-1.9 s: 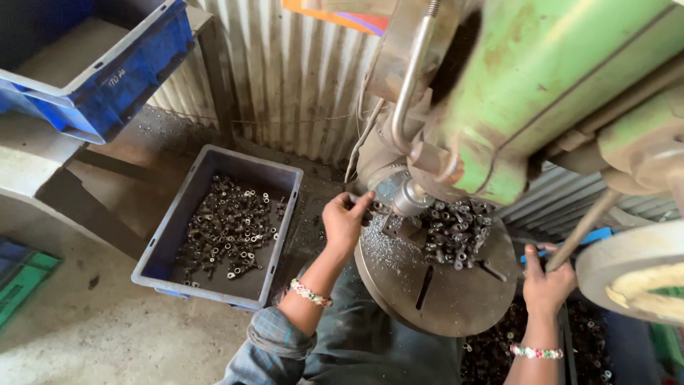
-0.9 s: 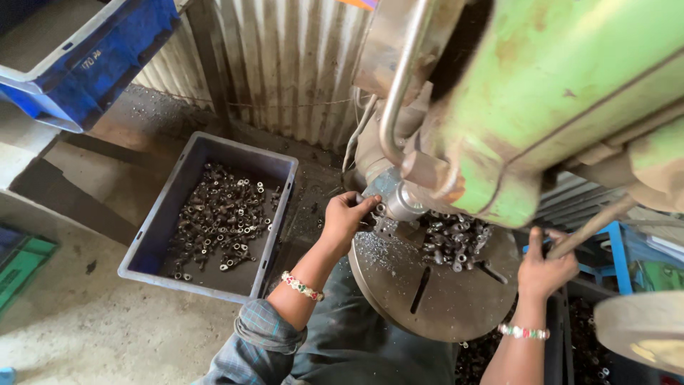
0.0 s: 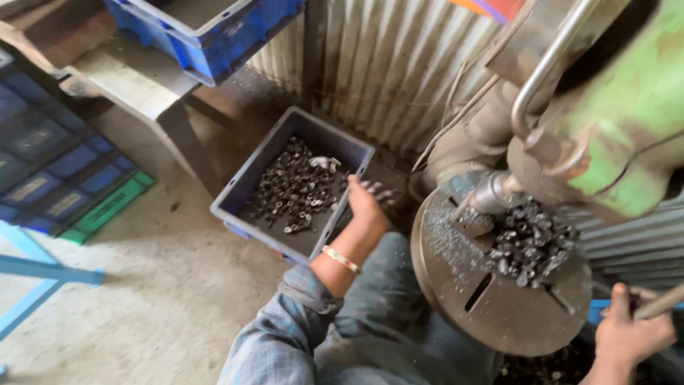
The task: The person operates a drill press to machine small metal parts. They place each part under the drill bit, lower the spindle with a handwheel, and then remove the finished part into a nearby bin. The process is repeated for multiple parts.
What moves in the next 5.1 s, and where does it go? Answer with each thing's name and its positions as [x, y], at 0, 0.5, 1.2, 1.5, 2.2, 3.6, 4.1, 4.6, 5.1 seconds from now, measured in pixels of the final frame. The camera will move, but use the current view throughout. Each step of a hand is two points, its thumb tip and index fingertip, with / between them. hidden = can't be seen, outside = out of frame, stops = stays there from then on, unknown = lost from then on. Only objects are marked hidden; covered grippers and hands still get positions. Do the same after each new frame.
drill press feed lever: [663, 302] hidden hidden hidden [672, 303] hidden outside outside outside
small dark metal eye fitting: hidden hidden hidden hidden [501, 282] [457, 204] [444, 197] [452, 205] [454, 208]
pile of dark metal fittings: [531, 242] [525, 220] [534, 241] [537, 246] [527, 258] stops
left hand: [354, 171]/[371, 179] [559, 283]/[580, 254] [516, 283]/[528, 274] [510, 300]/[526, 292] [500, 296]/[494, 273] [459, 204]/[459, 201] [448, 186]/[431, 201] [458, 196]/[443, 208] [462, 194]/[448, 206]
right hand: [617, 292]/[620, 299] [603, 276]/[643, 275] [605, 284]/[641, 279] [606, 281]/[638, 282] [620, 294]/[629, 298] [656, 180]/[664, 175] [627, 298]/[625, 293] [631, 277]/[627, 272] [650, 204]/[647, 205]

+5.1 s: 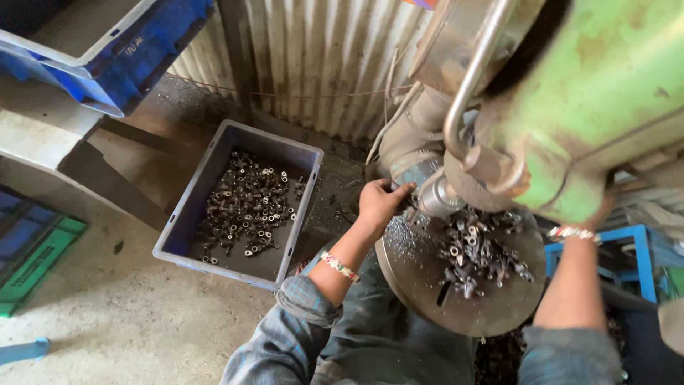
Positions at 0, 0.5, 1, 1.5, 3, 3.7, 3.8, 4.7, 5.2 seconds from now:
drill press feed lever: [632, 228] [636, 232] [604, 245] [632, 232] [626, 230] [638, 242] [638, 242] [638, 254] [642, 236]
small dark metal eye fitting: hidden hidden hidden [389, 199] [396, 193] [406, 200] [407, 204] [370, 171] hidden
left hand: [414, 184]/[403, 197] [404, 241]/[404, 236] [441, 280]/[438, 268] [389, 202]/[388, 196] [395, 179]/[388, 189] [406, 188]/[399, 197] [408, 191]/[402, 200] [360, 166]/[367, 178] [442, 276]/[441, 267]
right hand: [579, 164]/[577, 165] [554, 253]/[591, 241] [558, 251]/[580, 244] [558, 247]/[585, 244] [572, 251]/[568, 247] [578, 258]/[573, 253] [579, 254]/[575, 249] [583, 269]/[590, 254] [567, 258]/[593, 252]

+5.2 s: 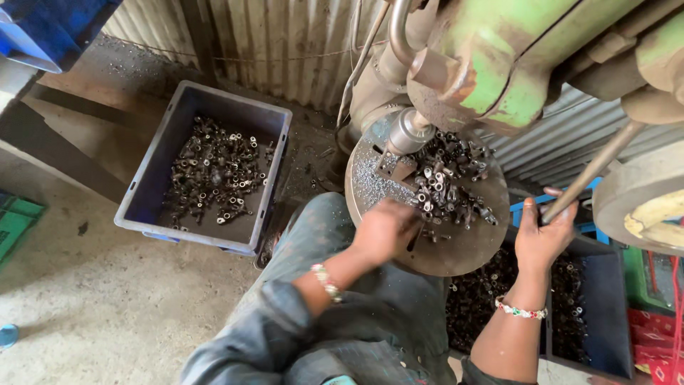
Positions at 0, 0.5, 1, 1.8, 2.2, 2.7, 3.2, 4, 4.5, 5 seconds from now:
drill press feed lever: [593, 172] [563, 196] [591, 172] [594, 178] [593, 176] [592, 173] [586, 173] [591, 185] [578, 197] [565, 208]
yellow spoked handwheel: [647, 205] [639, 209] [631, 212] [658, 262] [656, 239] [654, 211] [643, 208] [649, 285] hidden hidden
drill chuck with bit: [409, 133] [409, 133] [409, 133] [410, 140] [414, 151] [413, 134] [410, 133] [407, 150] [410, 155] [417, 137]
small dark metal eye fitting: hidden [430, 208] [356, 155] [380, 155] [380, 154] [341, 129] [369, 147] [375, 158] [383, 154] [274, 120]
left hand: [412, 224]/[411, 216] [424, 221]/[424, 207] [366, 156]/[358, 146] [379, 145]/[379, 145] [385, 144]/[375, 152] [346, 121]/[339, 138] [370, 137]/[357, 152] [374, 148]/[369, 161] [386, 142]/[386, 150] [269, 131]/[289, 137]
right hand: [527, 200]/[550, 192] [529, 206]/[545, 196] [526, 200]/[548, 196] [531, 194]/[550, 191] [545, 95]/[557, 85] [541, 194]/[537, 189] [536, 200]/[535, 195] [539, 204]/[537, 196] [542, 95]/[542, 94] [535, 212]/[544, 205]

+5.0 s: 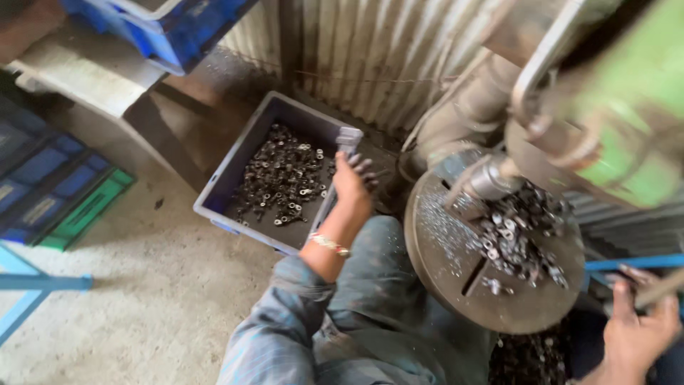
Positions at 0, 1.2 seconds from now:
drill press feed lever: [660, 289] [657, 266]
drill chuck with bit: [492, 180] [480, 173]
left hand: [342, 149]/[360, 158] [430, 213]/[419, 201]
right hand: [619, 285]/[631, 279] [605, 266]/[628, 268]

